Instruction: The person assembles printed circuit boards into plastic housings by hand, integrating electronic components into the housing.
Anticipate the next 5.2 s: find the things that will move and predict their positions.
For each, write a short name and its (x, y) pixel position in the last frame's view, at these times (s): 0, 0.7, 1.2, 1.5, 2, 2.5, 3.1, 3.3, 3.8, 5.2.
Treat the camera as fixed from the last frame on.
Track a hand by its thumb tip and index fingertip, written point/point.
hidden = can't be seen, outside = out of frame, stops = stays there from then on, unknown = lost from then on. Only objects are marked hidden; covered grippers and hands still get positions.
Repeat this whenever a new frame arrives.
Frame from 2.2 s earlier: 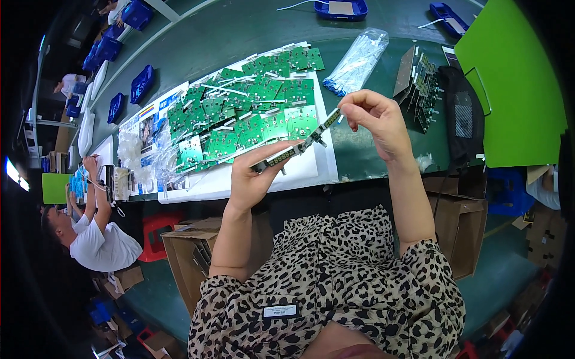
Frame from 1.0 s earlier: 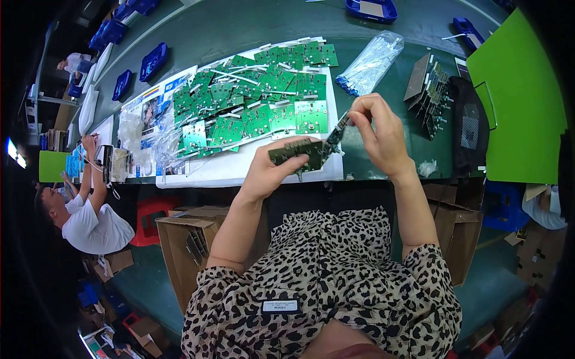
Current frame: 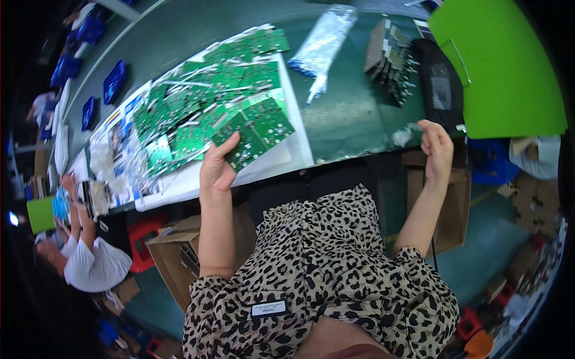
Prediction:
green circuit board with display: (237, 142) (260, 134) (258, 134) (255, 133) (254, 131) (252, 131) (250, 128) (255, 128) (239, 126) (239, 138)
green circuit board with display: (270, 122) (289, 115) (276, 113) (269, 105) (258, 93) (261, 99) (254, 105) (253, 107) (249, 113) (257, 109)
left hand: (239, 135)/(236, 120) (242, 130)/(253, 112) (243, 132)/(251, 112) (253, 136)/(260, 117) (244, 139)/(255, 120) (239, 135)/(253, 119) (247, 134)/(256, 118) (248, 127)/(257, 111) (231, 127)/(239, 116) (237, 138)/(238, 123)
right hand: (427, 125)/(421, 125) (425, 119)/(430, 108) (302, 136)/(302, 127) (274, 139)/(279, 132) (269, 132)/(273, 130) (269, 133)/(273, 127) (271, 137)/(274, 135) (275, 130)/(279, 129) (266, 131)/(267, 125) (270, 128)/(274, 120)

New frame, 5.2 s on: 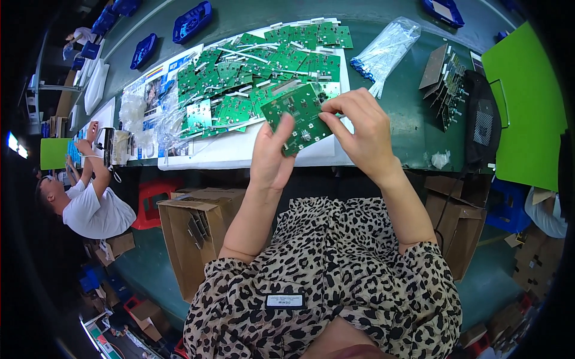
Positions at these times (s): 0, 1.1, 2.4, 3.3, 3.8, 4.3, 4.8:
green circuit board with display: (295, 118) (284, 120) (312, 124) (302, 122) (283, 127) (285, 111) (307, 127)
green circuit board with display: (319, 95) (326, 110) (346, 121) (347, 124) (392, 100) (369, 113) (353, 131)
left hand: (293, 118)/(294, 104) (282, 127)/(281, 108) (309, 129)/(311, 111) (305, 130)/(313, 108) (276, 139)/(296, 107) (282, 117)/(291, 99) (304, 129)/(310, 109)
right hand: (328, 116)/(334, 110) (426, 92)/(426, 90) (353, 146)/(350, 120) (349, 121)/(348, 115) (406, 91)/(400, 88) (385, 129)/(382, 118) (341, 138)/(336, 127)

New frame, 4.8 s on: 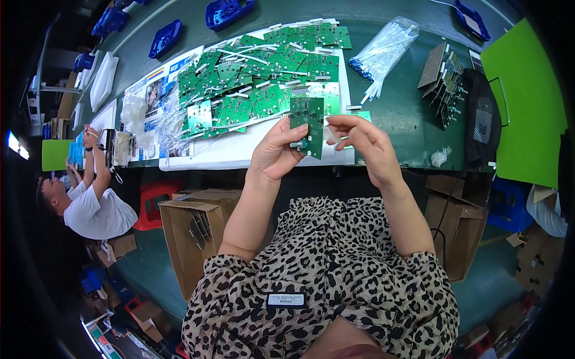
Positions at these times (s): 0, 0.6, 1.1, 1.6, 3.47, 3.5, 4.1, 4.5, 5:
green circuit board with display: (306, 127) (308, 137) (244, 154) (281, 122) (299, 116) (298, 118) (296, 114) (292, 113) (286, 125)
left hand: (303, 128)/(309, 108) (302, 133)/(315, 132) (248, 139)/(250, 149) (279, 126)/(271, 103) (289, 116)/(296, 107) (288, 115)/(299, 110) (299, 116)/(298, 130) (288, 112)/(292, 126) (278, 121)/(283, 116)
right hand: (340, 137)/(336, 126) (326, 137)/(329, 133) (365, 122)/(361, 101) (346, 126)/(337, 116) (429, 150)/(429, 144) (441, 150)/(441, 144) (443, 152)/(446, 153) (439, 156)/(442, 152) (441, 127)/(442, 119)

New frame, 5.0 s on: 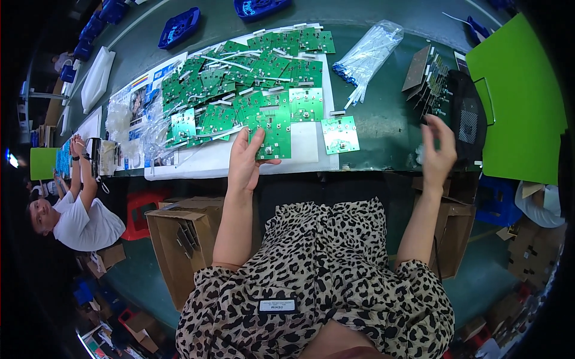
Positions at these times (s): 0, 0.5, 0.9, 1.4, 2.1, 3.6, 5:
green circuit board with display: (269, 133) (272, 136) (281, 138) (300, 147) (295, 158) (313, 157) (385, 87)
blue plastic housing: (262, 6) (262, 6) (262, 6) (262, 6) (262, 6) (262, 6) (341, 62)
white ribbon cable: hidden hidden (360, 83) (308, 126) (315, 127) (351, 157) hidden
left hand: (261, 130)/(265, 124) (264, 138)/(258, 133) (260, 130)/(270, 124) (284, 135)/(289, 146) (281, 139)/(290, 143) (318, 127)/(328, 135) (286, 32)/(297, 47)
right hand: (425, 128)/(426, 120) (353, 103)/(350, 100) (361, 72)/(360, 66) (297, 128)/(296, 122) (315, 130)/(311, 121) (343, 142)/(333, 127) (400, 99)/(398, 97)

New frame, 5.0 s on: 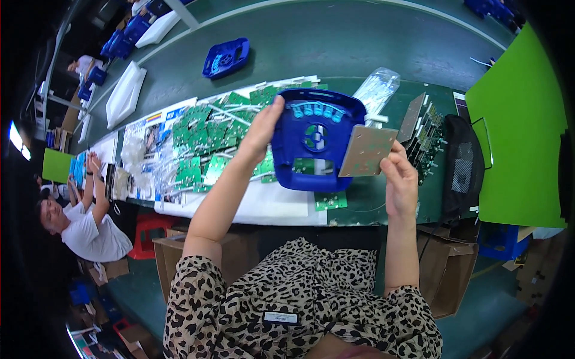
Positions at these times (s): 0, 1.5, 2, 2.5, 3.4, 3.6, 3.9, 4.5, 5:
green circuit board with display: (367, 152) (301, 177) (296, 174) (281, 185) (304, 184) (307, 183) (308, 177) (282, 162) (323, 45)
blue plastic housing: (316, 139) (286, 200) (289, 199) (269, 211) (297, 208) (301, 204) (304, 197) (278, 181) (312, 48)
white ribbon cable: hidden (323, 247) (323, 246) (324, 245) hidden hidden hidden (338, 200) (317, 57)
left hand: (277, 96)/(290, 106) (299, 163)/(286, 137) (297, 156)/(281, 138) (273, 136)/(286, 143) (298, 166)/(295, 147) (308, 179)/(297, 151) (307, 175)/(296, 148) (283, 150)/(284, 139) (256, 191)/(256, 190)
right hand: (382, 163)/(381, 160) (330, 173)/(341, 177) (325, 163)/(337, 168) (327, 190)/(306, 178) (334, 175)/(364, 137) (333, 176)/(365, 139) (332, 172)/(359, 143) (339, 135)/(336, 136) (358, 50)/(351, 57)

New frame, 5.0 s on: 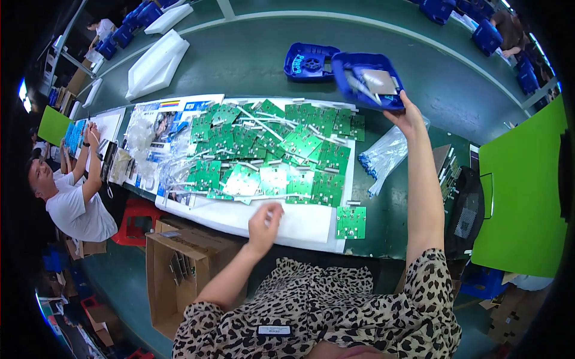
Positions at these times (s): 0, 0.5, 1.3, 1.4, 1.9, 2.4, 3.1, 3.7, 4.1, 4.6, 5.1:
green circuit board with display: (379, 82) (392, 76) (386, 94) stops
blue plastic housing: (367, 81) (390, 67) (381, 93) stops
blue plastic housing: (311, 63) (311, 63) (301, 63) (284, 79) (213, 202) (162, 232) (174, 243) (181, 246) (195, 241) (256, 250) (282, 241)
white ribbon cable: (361, 87) (376, 58) (373, 61) (373, 61) (373, 61) hidden hidden hidden hidden hidden hidden
green circuit board with white cable: (205, 175) (205, 175) (205, 175) (205, 175) (205, 175) (205, 175) (200, 176) (196, 170) (219, 232) (256, 224) (301, 212)
left hand: (278, 208)/(278, 207) (289, 221)/(288, 218) (290, 218)/(287, 217) (289, 217)/(285, 212) (207, 220)/(210, 203) (148, 253)/(154, 235) (162, 262)/(168, 246) (168, 259)/(175, 244) (180, 233)/(194, 220) (210, 221)/(235, 209) (249, 194)/(273, 189)
right hand: (401, 91)/(391, 96) (385, 78)/(381, 84) (339, 79)/(335, 84) (331, 96)/(326, 99) (258, 220)/(260, 208) (277, 171)/(278, 170) (211, 174)/(212, 170) (203, 161)/(201, 158) (235, 240)/(230, 237) (293, 222)/(290, 216) (325, 214)/(325, 208)

